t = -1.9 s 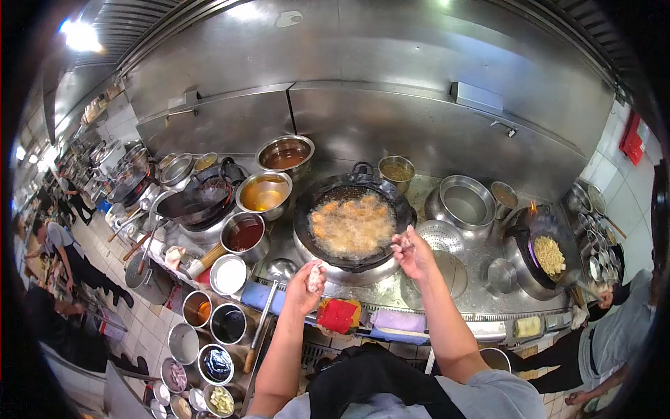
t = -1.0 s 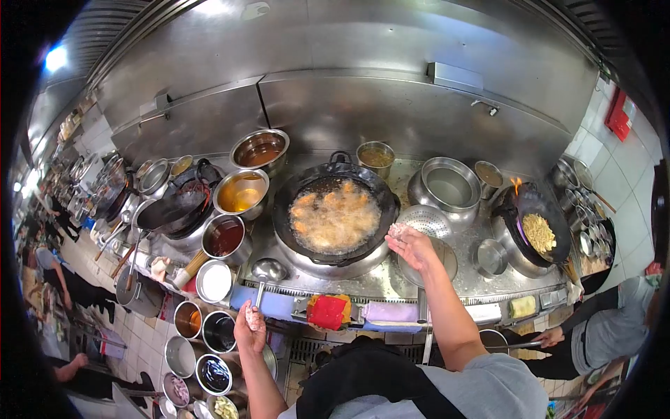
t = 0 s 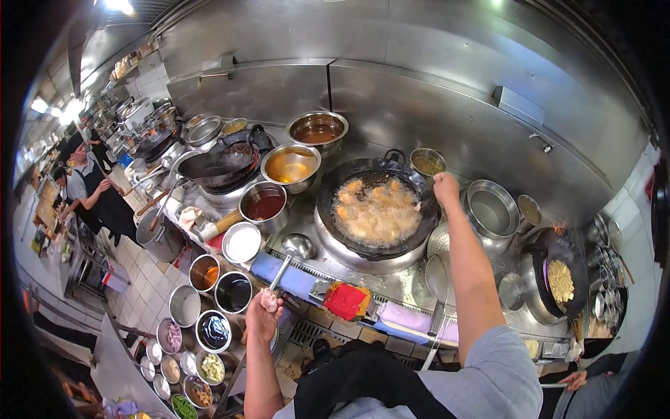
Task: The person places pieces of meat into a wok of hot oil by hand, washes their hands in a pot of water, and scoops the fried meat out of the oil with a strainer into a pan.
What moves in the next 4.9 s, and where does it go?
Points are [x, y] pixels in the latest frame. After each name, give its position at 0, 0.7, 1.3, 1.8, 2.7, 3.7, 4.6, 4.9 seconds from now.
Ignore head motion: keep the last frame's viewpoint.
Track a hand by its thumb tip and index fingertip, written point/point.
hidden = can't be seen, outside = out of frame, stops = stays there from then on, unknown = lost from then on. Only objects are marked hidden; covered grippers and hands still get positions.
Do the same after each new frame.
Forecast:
battered raw meat piece: hidden hidden hidden hidden [410, 263] [384, 233] [335, 208] hidden
clump of battered raw meat: [270, 301] [356, 251] [369, 255] [378, 260] [362, 263] [270, 286] [264, 283] [289, 262]
left hand: [257, 292]/[268, 289] [356, 249]/[359, 248] [366, 246]/[371, 247] [372, 245]/[378, 247] [361, 254]/[370, 249] [264, 277]/[271, 271] [258, 276]/[264, 270] [290, 261]/[291, 262]
right hand: [438, 175]/[437, 176] [362, 262]/[365, 246] [374, 261]/[376, 252] [378, 262]/[382, 250] [420, 244]/[411, 252] [389, 228]/[382, 226] [332, 207]/[331, 205] [290, 270]/[283, 244]

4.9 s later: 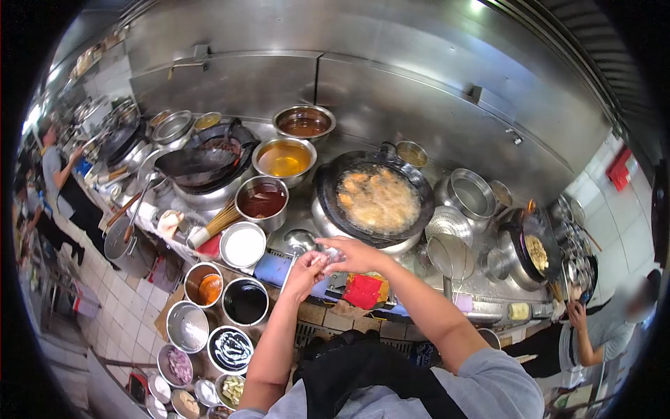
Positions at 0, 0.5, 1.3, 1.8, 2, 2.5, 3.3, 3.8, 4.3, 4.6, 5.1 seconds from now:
battered raw meat piece: hidden hidden hidden hidden [354, 225] [349, 223] [354, 231] [411, 215] [444, 242] [448, 249] [433, 239]
clump of battered raw meat: [326, 256] [341, 236] [339, 232] [344, 230] [332, 234] [340, 234] [341, 235] [332, 247] [329, 266] [336, 263] [327, 272]
left hand: [323, 256]/[323, 256] [339, 229]/[341, 230] [338, 230]/[342, 223] [343, 232]/[340, 226] [338, 231]/[336, 227] [341, 224]/[349, 216] [347, 228]/[349, 227] [333, 236]/[337, 234] [324, 255]/[326, 252] [330, 253]/[331, 250] [320, 263]/[322, 259]
right hand: [332, 264]/[321, 237] [352, 229]/[350, 223] [350, 229]/[351, 225] [347, 225]/[347, 225] [356, 217]/[355, 220] [352, 217]/[351, 214] [362, 225]/[355, 228] [423, 208]/[415, 209] [446, 231]/[444, 231] [451, 231]/[450, 240] [442, 236]/[436, 234]

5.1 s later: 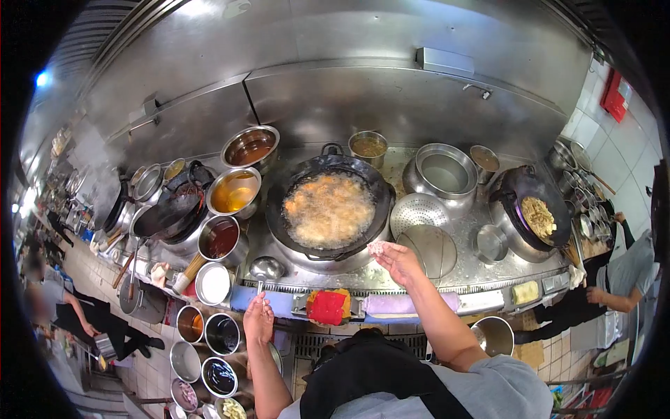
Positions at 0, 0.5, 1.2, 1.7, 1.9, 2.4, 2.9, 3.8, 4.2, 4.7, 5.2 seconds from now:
battered raw meat piece: [376, 249] [367, 210] hidden hidden hidden hidden hidden hidden hidden hidden hidden
clump of battered raw meat: [264, 305] [256, 327] [263, 300] [313, 273] [314, 277] [337, 247] [359, 209] hidden hidden hidden hidden
left hand: [257, 297]/[262, 292] [248, 317]/[251, 317] [262, 302]/[260, 292] [306, 269]/[311, 261] [309, 277]/[313, 265] [266, 293]/[280, 284] [234, 334]/[246, 327] [308, 346]/[308, 343] [376, 365]/[375, 357] [481, 290]/[476, 271] [479, 180]/[466, 170]
right hand: [386, 243]/[380, 241] [367, 212]/[367, 208] [341, 206]/[336, 206] [319, 276]/[317, 261] [321, 277]/[319, 263] [336, 248]/[342, 239] [374, 151]/[377, 150] [467, 322]/[466, 319] [499, 334]/[497, 332] [505, 350]/[502, 349] [516, 312]/[510, 312]

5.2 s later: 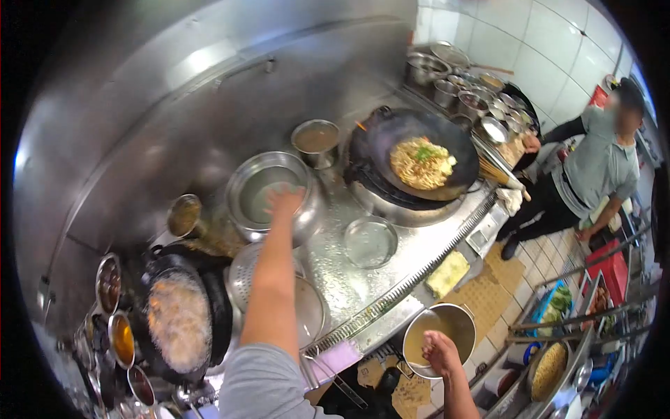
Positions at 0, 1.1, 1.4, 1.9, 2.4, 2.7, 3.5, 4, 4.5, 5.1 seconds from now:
left hand: [302, 186]/[282, 181] [304, 201]/[307, 205] [322, 211]/[324, 215] [298, 203]/[299, 210] [318, 215]/[315, 212] [310, 216]/[319, 212] [347, 237]/[349, 229] [334, 226]/[342, 237] [280, 198]/[280, 200] [273, 198]/[268, 199]
right hand: [437, 333]/[429, 333] [313, 211]/[309, 212] [317, 209]/[307, 215] [339, 224]/[335, 233] [305, 224]/[304, 221] [314, 217]/[311, 222] [345, 221]/[347, 216] [340, 237]/[340, 231] [372, 262]/[367, 270] [326, 226]/[324, 234]

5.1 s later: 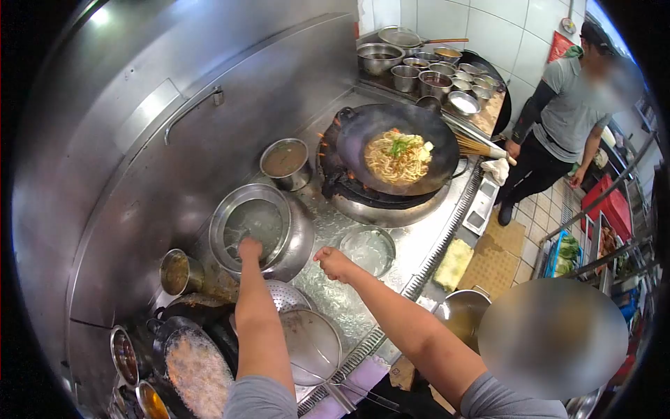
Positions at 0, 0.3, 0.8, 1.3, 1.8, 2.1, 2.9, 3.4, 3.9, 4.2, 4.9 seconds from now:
long-handled wire mesh strainer: [307, 347] [307, 347] [307, 347] [307, 347] [307, 347] [307, 347] [307, 347] [307, 347] [300, 345] [285, 352] [202, 399]
left hand: [257, 234]/[252, 235] [295, 238]/[295, 240] [322, 275]/[321, 270] outside outside outside outside outside outside outside outside
right hand: [317, 251]/[317, 260] [303, 241]/[304, 247] [355, 289]/[351, 287] [384, 343]/[376, 331] [461, 397]/[464, 393] [441, 410]/[441, 405] outside outside [399, 412]/[400, 407] [382, 409]/[375, 400] outside

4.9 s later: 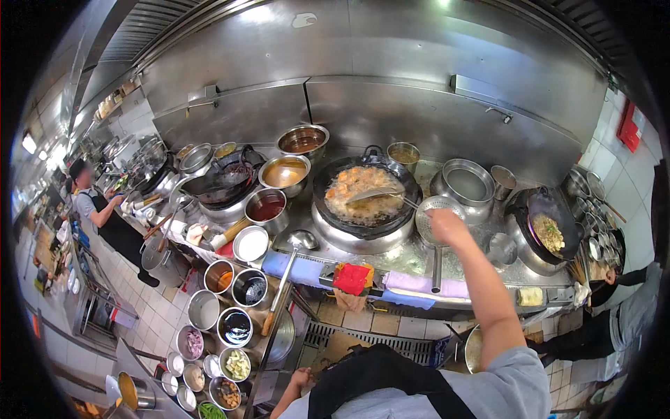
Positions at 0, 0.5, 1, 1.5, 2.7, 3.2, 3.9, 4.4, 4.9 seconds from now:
long-handled wire mesh strainer: [368, 196] [374, 200] [404, 156] [392, 180] [391, 185] [400, 183] [398, 163] [347, 181] [379, 178]
left hand: [313, 367]/[312, 368] [308, 374]/[309, 374] [305, 371]/[307, 372] [305, 379]/[308, 379] [306, 380]/[307, 380] [307, 380]/[309, 380] [306, 386]/[308, 386] [301, 376]/[304, 378] [299, 374]/[300, 375]
right hand: [438, 222]/[432, 215] [437, 235]/[432, 224] [440, 206]/[439, 199] [409, 220]/[407, 218] [408, 230]/[410, 223] [414, 228]/[415, 223] [417, 229]/[419, 222] [397, 245]/[395, 236] [416, 236]/[416, 228]

